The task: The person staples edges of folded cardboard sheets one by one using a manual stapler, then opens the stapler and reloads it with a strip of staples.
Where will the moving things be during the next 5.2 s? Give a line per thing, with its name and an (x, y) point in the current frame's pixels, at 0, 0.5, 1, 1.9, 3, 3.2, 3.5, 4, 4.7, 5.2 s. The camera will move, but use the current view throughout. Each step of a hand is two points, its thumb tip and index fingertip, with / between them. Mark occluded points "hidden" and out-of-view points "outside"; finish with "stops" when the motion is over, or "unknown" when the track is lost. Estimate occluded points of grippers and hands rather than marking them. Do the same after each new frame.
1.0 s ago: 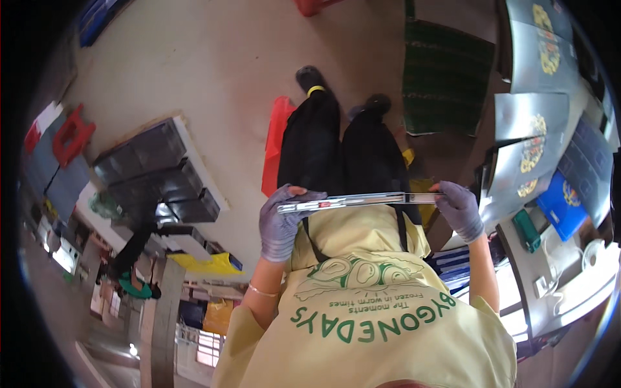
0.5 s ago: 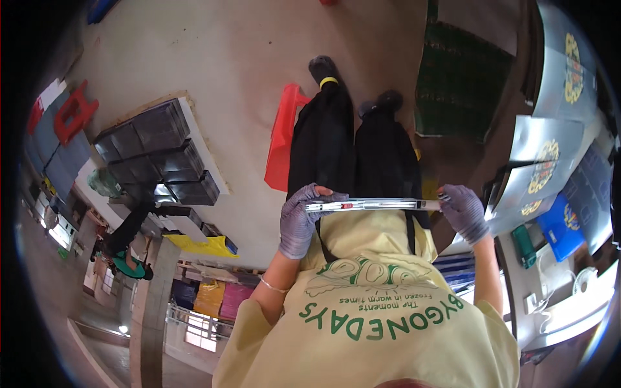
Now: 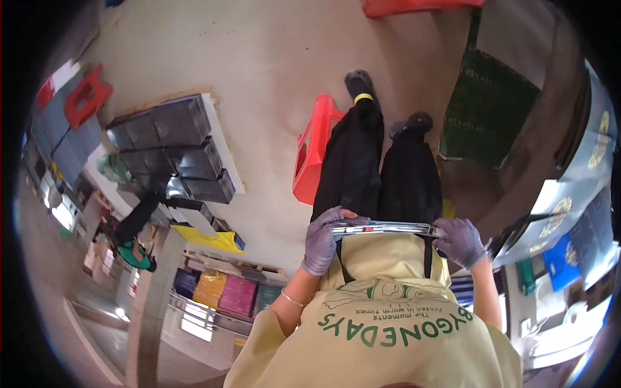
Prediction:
light blue metal stapler: (386, 229) (370, 221) (387, 223) (411, 225) (305, 212) (309, 215) (317, 221) (297, 162) (302, 145) (255, 244)
left hand: (341, 221)/(351, 217) (335, 214)/(331, 205) (349, 213)/(347, 206) (380, 212)/(384, 206) (293, 173)/(280, 163) (314, 190)/(298, 183) (322, 199)/(314, 193) (322, 101)/(313, 105) (350, 69)/(334, 88) (283, 201)/(293, 195)
right hand: (437, 241)/(440, 227) (418, 241)/(421, 230) (430, 231)/(433, 221) (422, 238)/(423, 227) (329, 231)/(331, 226) (320, 225)/(320, 223) (327, 231)/(324, 237) (303, 207)/(294, 211) (261, 226)/(275, 217) (291, 313)/(305, 302)

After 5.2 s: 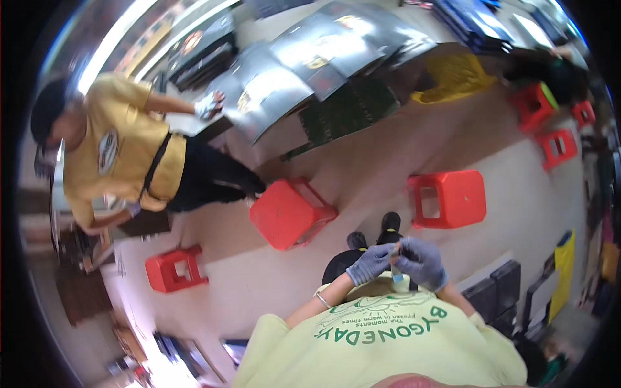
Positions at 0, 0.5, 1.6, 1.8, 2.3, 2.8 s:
light blue metal stapler: (397, 269) (453, 163) (401, 70) (389, 67) (403, 48) (412, 50)
left hand: (394, 256)/(401, 248) (448, 199)/(446, 175) (408, 66)/(407, 73) (397, 68)/(394, 82) (318, 115)/(321, 118) (326, 88)/(328, 84)
right hand: (392, 261)/(395, 254) (462, 140)/(459, 139) (399, 61)/(393, 54) (404, 69)/(385, 73) (408, 58)/(397, 60) (408, 62)/(403, 56)

